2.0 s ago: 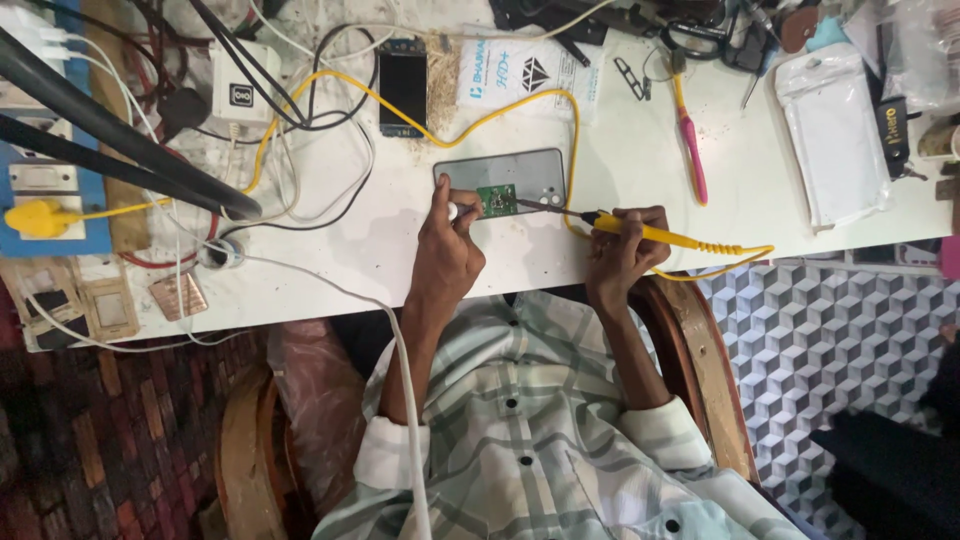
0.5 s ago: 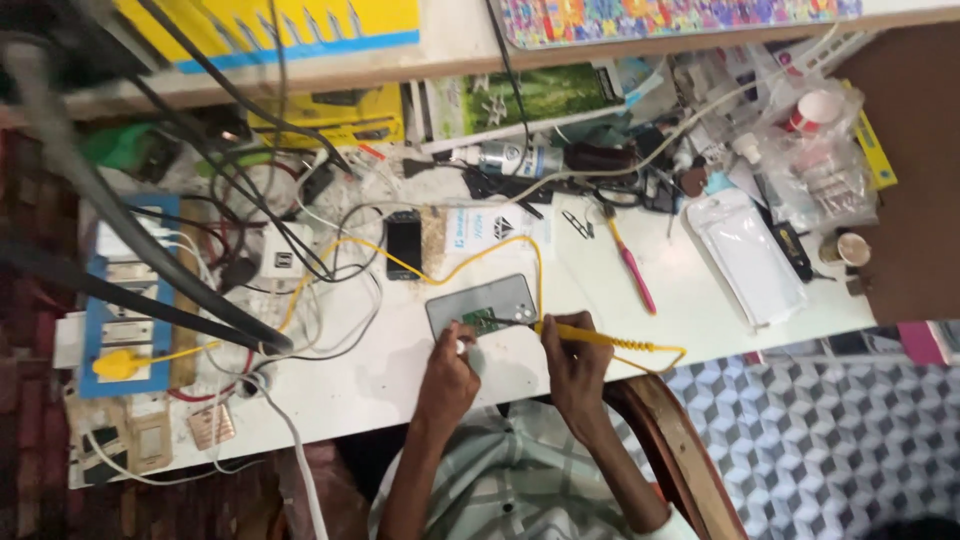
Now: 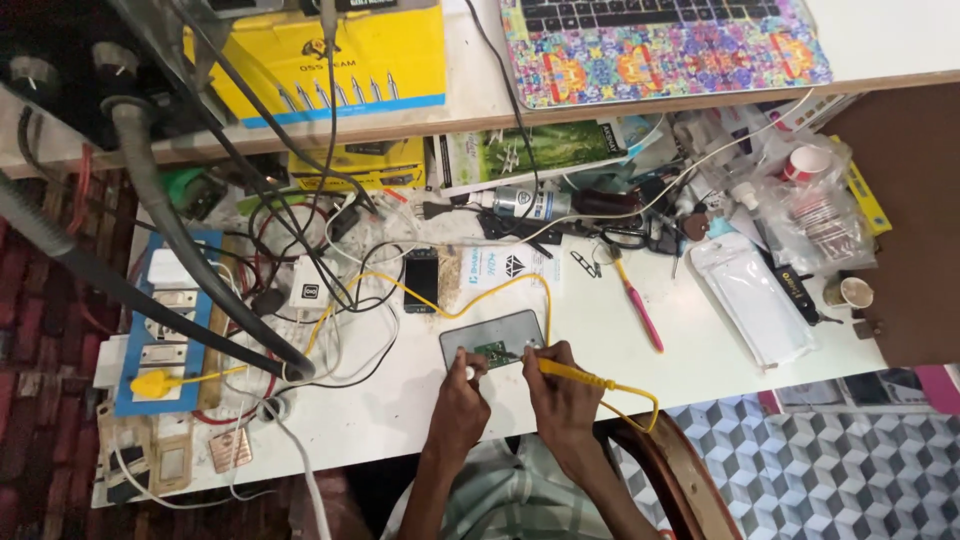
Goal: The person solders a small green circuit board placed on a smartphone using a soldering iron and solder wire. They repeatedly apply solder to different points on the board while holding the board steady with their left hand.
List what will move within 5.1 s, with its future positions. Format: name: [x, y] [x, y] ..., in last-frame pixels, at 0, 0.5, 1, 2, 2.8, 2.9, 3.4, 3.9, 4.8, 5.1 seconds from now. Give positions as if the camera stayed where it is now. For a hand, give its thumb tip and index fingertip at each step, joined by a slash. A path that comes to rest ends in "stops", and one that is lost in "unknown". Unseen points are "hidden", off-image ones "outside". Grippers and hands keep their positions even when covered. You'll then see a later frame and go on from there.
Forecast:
yellow soldering iron: [567, 372] [624, 380] [641, 356] [615, 365] stops
small screwdriver with white cap: [471, 372] [459, 368] [458, 368] [451, 366] stops
left hand: [472, 382]/[469, 351] [467, 378]/[471, 362] [469, 374]/[462, 352] [464, 374]/[443, 340] [466, 376]/[457, 353] [465, 378]/[453, 352] [465, 375]/[439, 343] stops
right hand: [528, 352]/[540, 363] [616, 366]/[607, 372] [640, 339]/[632, 346] [602, 346]/[598, 357] [597, 351]/[594, 362] [596, 352]/[594, 362] [593, 355]/[591, 367] [602, 357]/[598, 367] [597, 351]/[592, 361] [596, 351]/[594, 364]

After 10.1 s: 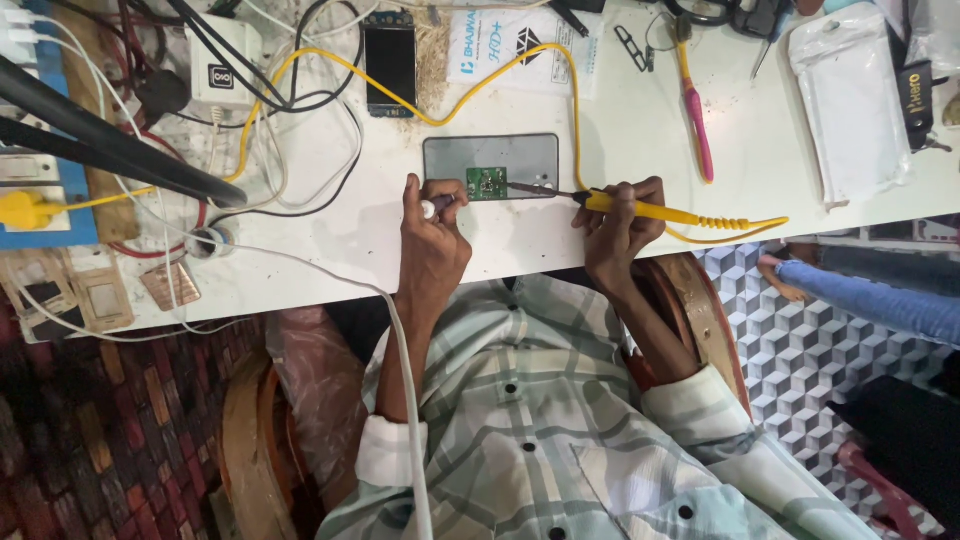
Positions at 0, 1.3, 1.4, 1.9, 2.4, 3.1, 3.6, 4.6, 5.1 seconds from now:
yellow soldering iron: [636, 208] [606, 202] [592, 192] [593, 165] [639, 215] [661, 210] [655, 214] [649, 211] [646, 209]
small screwdriver with white cap: [434, 207] [460, 216] [464, 216] [462, 225] [460, 222] [451, 227] [443, 229] stops
left hand: [450, 202]/[416, 175] [466, 210]/[439, 172] [474, 207]/[445, 176] [466, 220]/[462, 183] [466, 217]/[456, 177] [469, 216]/[450, 181] [456, 215]/[427, 182] stops
right hand: [629, 187]/[623, 200] [561, 180]/[554, 173] [549, 180]/[544, 166] [552, 148]/[568, 163] [610, 196]/[618, 200] [676, 196]/[652, 203] [664, 200]/[648, 205] [652, 197]/[638, 200] [650, 194]/[635, 198]

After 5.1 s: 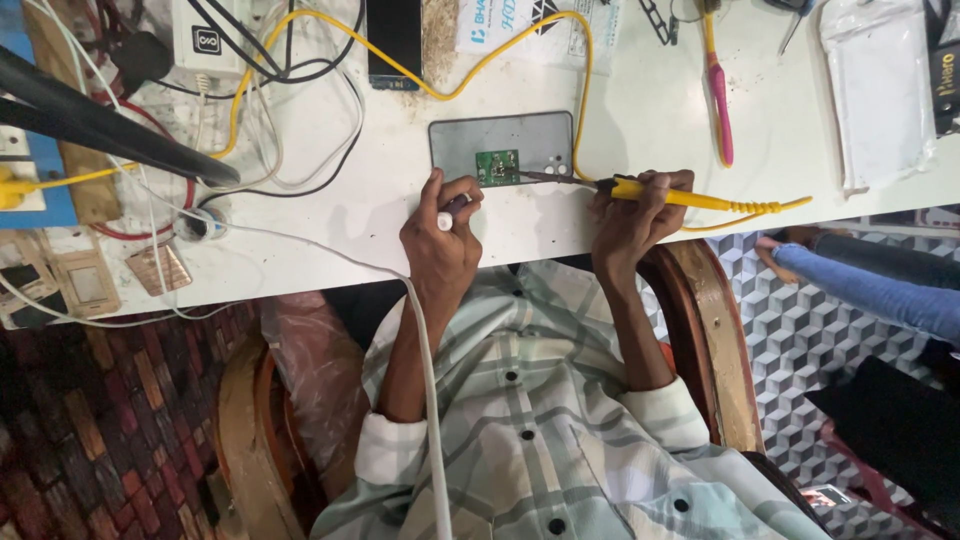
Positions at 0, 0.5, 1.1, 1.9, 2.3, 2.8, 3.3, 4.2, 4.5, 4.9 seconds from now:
yellow soldering iron: [663, 195] [671, 198] [666, 197] [669, 199] [667, 196] [664, 206] [665, 203] [662, 206] [657, 195] [630, 134]
small screwdriver with white cap: [450, 214] [449, 214] [449, 215] [451, 217] [451, 218] [447, 215] [448, 216] [455, 215] [459, 220] [482, 226]
left hand: [467, 197]/[439, 168] [466, 195]/[437, 169] [466, 196]/[437, 167] [465, 198]/[439, 173] [472, 198]/[440, 167] [468, 195]/[437, 167] [467, 195]/[439, 169] [470, 194]/[442, 166] [477, 198]/[455, 174] [489, 206]/[488, 195]
right hand: [669, 179]/[651, 182] [678, 184]/[658, 183] [671, 180]/[655, 181] [670, 180]/[653, 182] [670, 177]/[653, 184] [672, 193]/[655, 192] [671, 186]/[655, 188] [667, 185]/[653, 191] [641, 159]/[635, 176] [581, 120]/[589, 138]

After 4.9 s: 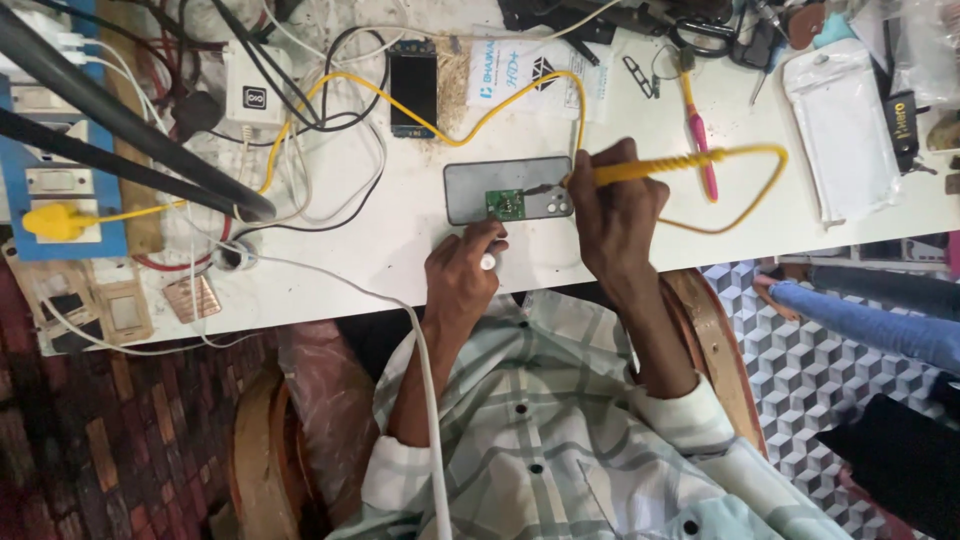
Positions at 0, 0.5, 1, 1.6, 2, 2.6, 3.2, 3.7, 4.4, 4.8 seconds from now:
yellow soldering iron: [621, 172] [596, 195] [623, 179] [636, 189] [643, 213] [647, 215] [641, 217] [629, 214] [625, 220] [624, 224]
small screwdriver with white cap: [489, 255] [468, 229] [482, 232] [454, 212] [436, 218] [485, 249] [484, 224] [447, 210] [441, 192] [438, 194]
left hand: [496, 238]/[495, 227] [487, 226]/[474, 199] [494, 228]/[487, 214] [458, 215]/[454, 197] [456, 218]/[453, 203] [509, 229]/[491, 179] [492, 212]/[479, 159] [471, 207]/[444, 197] [458, 193]/[439, 153] [449, 192]/[436, 154]
right hand: [578, 160]/[586, 176] [546, 203]/[549, 197] [569, 177]/[572, 186] [601, 167]/[598, 183] [620, 182]/[619, 196] [614, 187]/[616, 200] [619, 188]/[615, 203] [604, 183]/[606, 200] [600, 193]/[608, 202] [593, 202]/[607, 193]

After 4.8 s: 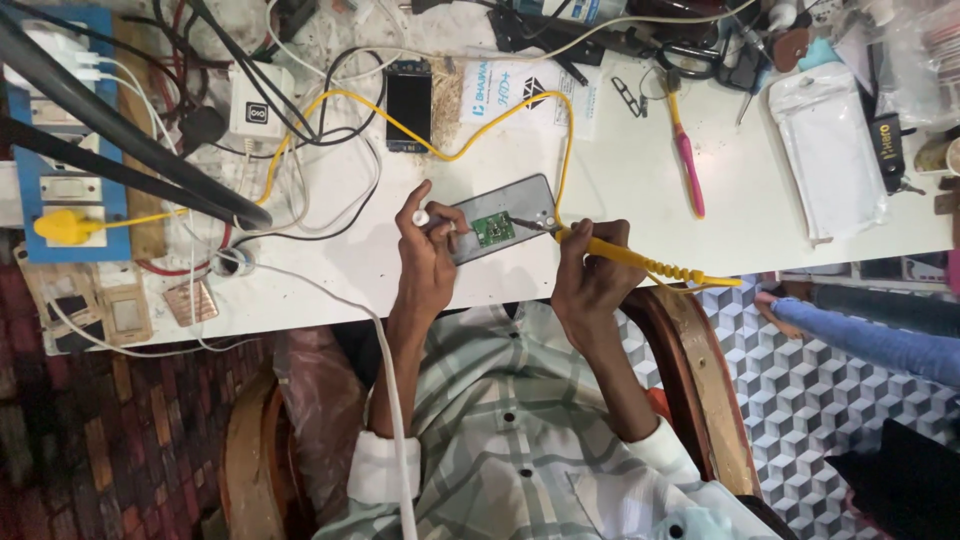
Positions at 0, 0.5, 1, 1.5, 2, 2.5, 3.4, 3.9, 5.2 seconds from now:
yellow soldering iron: [606, 249] [601, 250] [593, 257] [600, 240] [606, 229] [610, 244] [658, 259] [646, 251] [644, 241]
small green circuit board: [494, 228] [494, 228] [489, 228] [483, 227] [481, 221] [482, 220] [505, 218] [498, 209] [497, 222]
grey smartphone: [497, 219] [497, 219] [497, 219] [497, 219] [497, 219] [497, 219] [516, 208] [501, 206] [501, 206]
small screwdriver with white cap: [429, 220] [432, 218] [439, 222] [455, 249] [421, 193] [423, 263] [485, 236] [422, 228] [449, 239]
left hand: [440, 218]/[428, 183] [447, 220]/[438, 185] [443, 231]/[438, 189] [464, 255]/[461, 221] [438, 192]/[436, 176] [460, 248]/[445, 235] [492, 227]/[478, 183] [440, 223]/[430, 202] [457, 240]/[458, 224]
right hand: [576, 228]/[588, 219] [572, 223]/[573, 238] [558, 228]/[561, 240] [574, 212]/[579, 235] [580, 205]/[578, 219] [569, 219]/[574, 223] [643, 249]/[649, 239] [635, 236]/[625, 234] [638, 222]/[627, 229]

